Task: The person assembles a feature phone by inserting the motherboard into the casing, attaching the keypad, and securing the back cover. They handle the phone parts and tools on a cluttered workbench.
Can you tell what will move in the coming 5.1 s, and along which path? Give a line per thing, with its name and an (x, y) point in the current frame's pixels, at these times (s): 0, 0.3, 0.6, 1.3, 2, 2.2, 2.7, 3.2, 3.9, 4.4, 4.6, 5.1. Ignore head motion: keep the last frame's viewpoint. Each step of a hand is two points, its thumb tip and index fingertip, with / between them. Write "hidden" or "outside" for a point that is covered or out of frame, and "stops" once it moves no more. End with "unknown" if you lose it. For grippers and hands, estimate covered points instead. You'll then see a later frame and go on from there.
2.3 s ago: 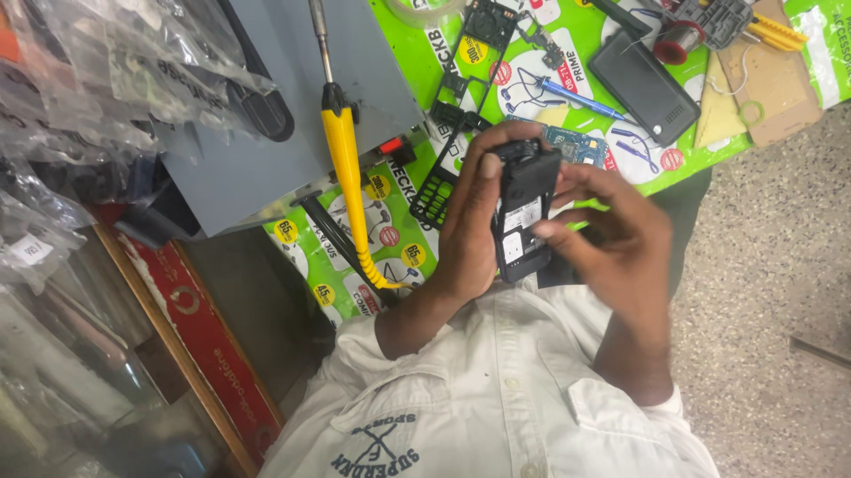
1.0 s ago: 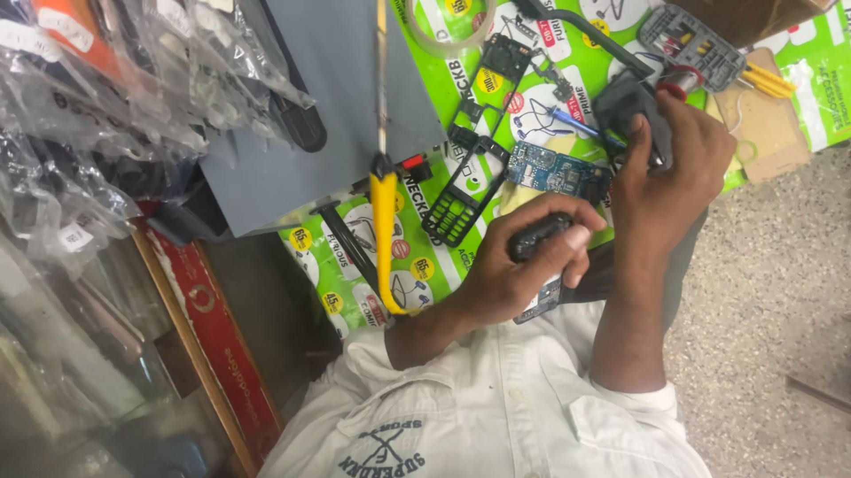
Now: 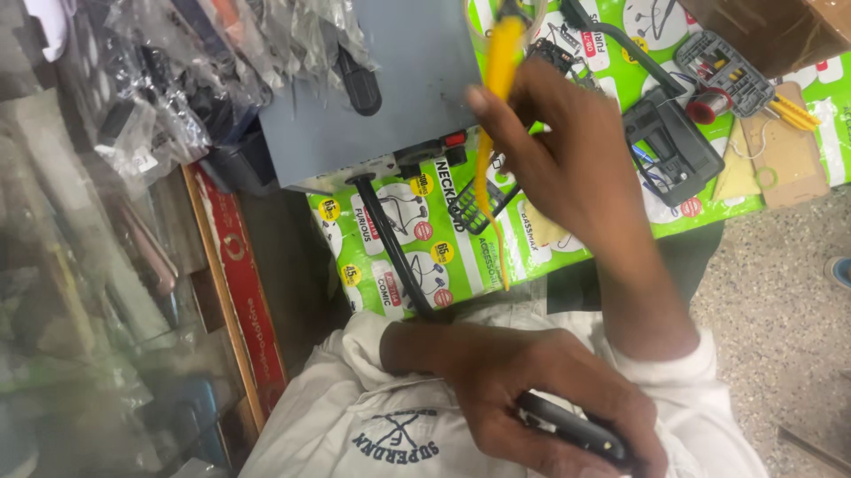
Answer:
black feature phone body: (572, 428) (619, 403) (577, 347) (600, 266) (585, 233) (581, 226) (570, 191) (572, 182) (585, 179) (637, 203) (633, 205) (627, 202)
black plastic phone mid-frame: (548, 60) (539, 72) (532, 84) (522, 99) (740, 94) (716, 158) (683, 169) (589, 170) (594, 165) (649, 196) (646, 198) (641, 195)
yellow soldering iron: (503, 60) (420, 17) (410, 26) stops
left hand: (589, 474)/(609, 463) (648, 460)/(670, 449) (647, 339)/(667, 346) (627, 184)/(681, 224) (594, 188)/(642, 178) (590, 181)/(628, 165) (528, 122)/(576, 130) (533, 129)/(594, 128) (609, 167)/(627, 134) (646, 203)/(651, 164) (648, 206)/(645, 176) (641, 196)/(639, 173)
right hand: (486, 111)/(508, 136) (397, 38)/(446, 54) (416, 41)/(451, 42) (535, 85)/(549, 73) (750, 99)/(780, 77) (751, 141)/(733, 128) (722, 174)/(689, 135) (553, 206)/(589, 165) (581, 216)/(591, 186) (657, 213)/(657, 182) (654, 207)/(647, 192) (642, 203)/(649, 185)

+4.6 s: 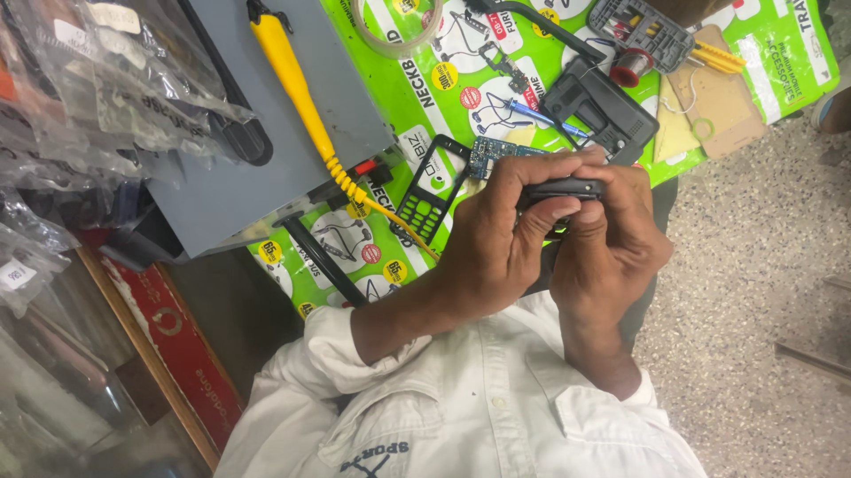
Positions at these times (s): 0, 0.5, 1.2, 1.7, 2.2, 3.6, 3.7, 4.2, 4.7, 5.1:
black feature phone body: (561, 199) (555, 197) (577, 164) (594, 174) (587, 155) (541, 166) (539, 166) (538, 169) (530, 168) (529, 169)
black plastic phone mid-frame: (561, 202) (555, 199) (580, 166) (593, 179) (587, 161) (541, 166) (539, 166) (538, 169) (530, 168) (529, 169)
left hand: (572, 202)/(565, 170) (563, 194)/(558, 168) (558, 177)/(552, 138) (554, 184)/(553, 150) (524, 159)/(517, 138) (484, 146)/(460, 130) (481, 148)/(456, 135) (492, 165)/(461, 145) (488, 158)/(457, 143) (485, 152)/(459, 137)
right hand: (582, 197)/(576, 178) (571, 194)/(578, 171) (619, 159)/(628, 130) (621, 175)/(648, 155) (629, 176)/(661, 157) (577, 259)/(629, 162) (570, 260)/(620, 166) (594, 227)/(617, 179) (602, 214)/(602, 170) (582, 234)/(603, 171)

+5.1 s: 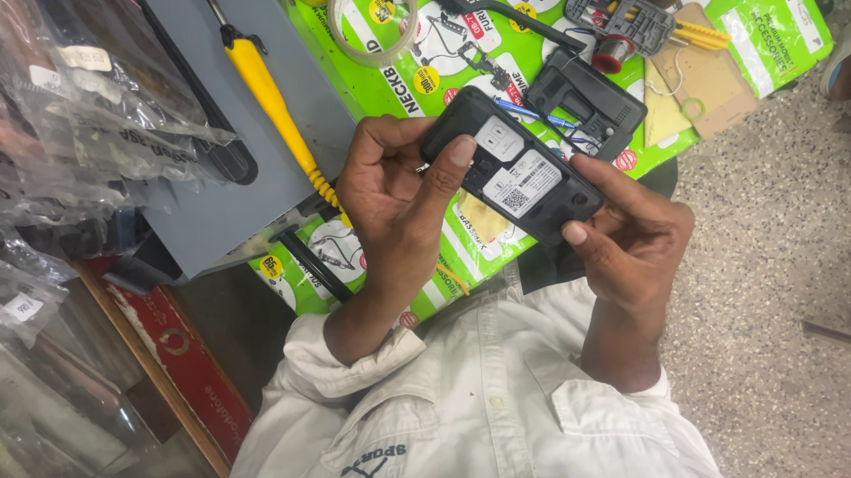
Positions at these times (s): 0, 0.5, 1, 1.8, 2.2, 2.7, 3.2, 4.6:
black feature phone body: (512, 166) (538, 176) (544, 167) (567, 104) (560, 115) (558, 113) (544, 114) (413, 104)
black plastic phone mid-frame: (512, 166) (538, 180) (547, 168) hidden hidden hidden hidden (413, 104)
left hand: (464, 153)/(437, 140) (530, 193)/(515, 164) (531, 181)/(506, 123) (529, 176)/(533, 141) (521, 174)/(526, 135) (520, 166)/(524, 130) (515, 164)/(520, 135) (361, 121)/(426, 85)
right hand: (573, 226)/(589, 161) (542, 189)/(571, 153) (594, 134)/(586, 121) (545, 183)/(544, 204) (564, 165)/(577, 129) (554, 167)/(572, 124) (546, 170)/(556, 121) (617, 125)/(620, 111)

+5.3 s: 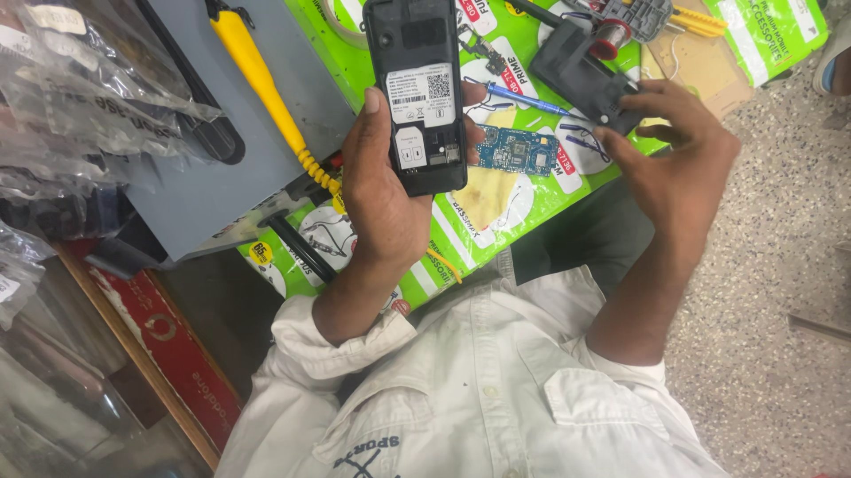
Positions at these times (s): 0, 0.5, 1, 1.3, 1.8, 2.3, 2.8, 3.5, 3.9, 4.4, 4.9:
black feature phone body: (419, 96) (419, 93) (425, 95) (463, 106) (532, 161) (537, 164) (535, 163) (590, 136) (582, 145) (579, 185) (575, 152)
black plastic phone mid-frame: (588, 80) (496, 124) stops
black plastic phone mid-frame: (419, 96) (419, 93) (425, 95) (463, 106) (533, 164) hidden hidden hidden hidden hidden hidden
black phone back cover: (585, 82) (584, 80) (610, 74) (671, 109) (547, 172) (542, 171) (540, 169) (590, 144) (586, 151) (583, 191) (576, 157)
left hand: (364, 95)/(441, 84) (363, 94)/(440, 82) (371, 93)/(445, 83) (413, 99)/(480, 92) (553, 198)/(548, 178) (542, 196)/(548, 147) (547, 201)/(543, 168) (532, 166)/(519, 122) (540, 194)/(543, 158) (547, 220)/(540, 190) (536, 175)/(518, 156)
right hand: (601, 134)/(624, 96) (599, 140)/(618, 107) (666, 110)/(664, 101) (761, 113)/(734, 117) (580, 144)/(589, 127) (585, 144)/(580, 120) (595, 147)/(582, 123) (610, 151)/(684, 110) (636, 205)/(695, 146) (698, 64)/(625, 69) (688, 97)/(624, 76)

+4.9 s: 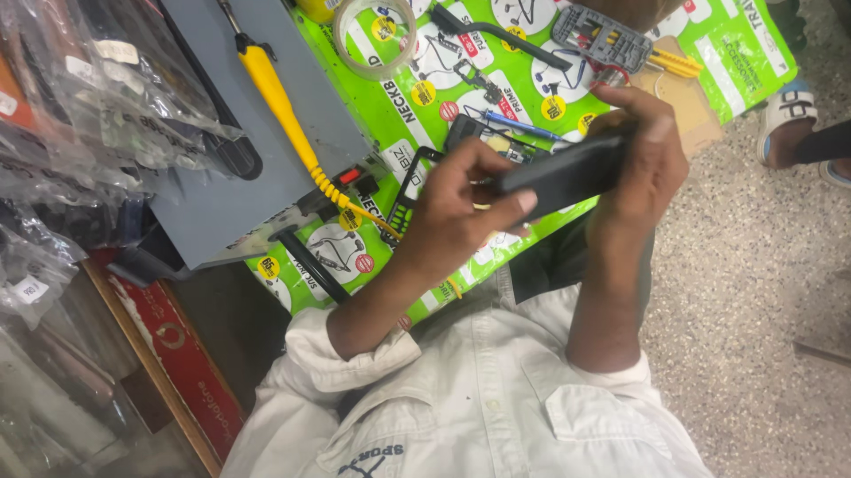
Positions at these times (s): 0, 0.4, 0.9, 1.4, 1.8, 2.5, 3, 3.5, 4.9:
black feature phone body: (565, 173) (524, 163) (495, 141) (474, 156) (486, 154) (541, 117) (497, 125) (472, 132) hidden
black phone back cover: (565, 177) (536, 162) (495, 141) hidden hidden hidden (500, 125) (472, 132) hidden
left hand: (530, 194)/(513, 177) (512, 181)/(540, 159) (441, 138)/(509, 132) (484, 155)/(459, 74) (499, 153)/(483, 91) (505, 166)/(504, 113) (489, 164)/(487, 106) (438, 140)/(498, 107) (511, 211)/(527, 192)
right hand: (664, 123)/(608, 104) (529, 190)/(518, 94) (538, 321)/(511, 283) (516, 181)/(513, 133) (520, 184)/(526, 145) (556, 160)/(565, 122) (501, 187)/(528, 144) (473, 213)/(492, 184) unknown

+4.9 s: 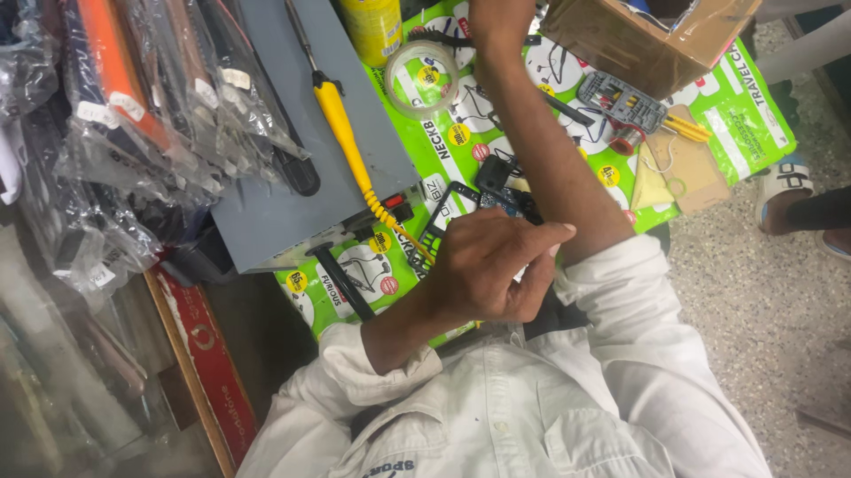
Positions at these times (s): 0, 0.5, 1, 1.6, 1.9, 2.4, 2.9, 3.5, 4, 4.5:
black plastic phone mid-frame: (508, 186) (508, 186) (508, 186) (534, 186) (579, 176) (571, 199) (566, 204) (478, 197) (481, 205) (489, 184)
black phone faceplate with keypad holes: (447, 219) (447, 219) (447, 219) (447, 219) (447, 219) hidden hidden (470, 245) (471, 258) (557, 199)
left hand: (543, 243)/(563, 227) (547, 250)/(569, 237) (515, 242)/(526, 228) (510, 234)/(514, 222) (543, 203)/(510, 144) (539, 200)/(538, 155) (536, 201)/(535, 155) (433, 165)/(440, 143) (434, 167)/(441, 147) (451, 161)/(441, 133)

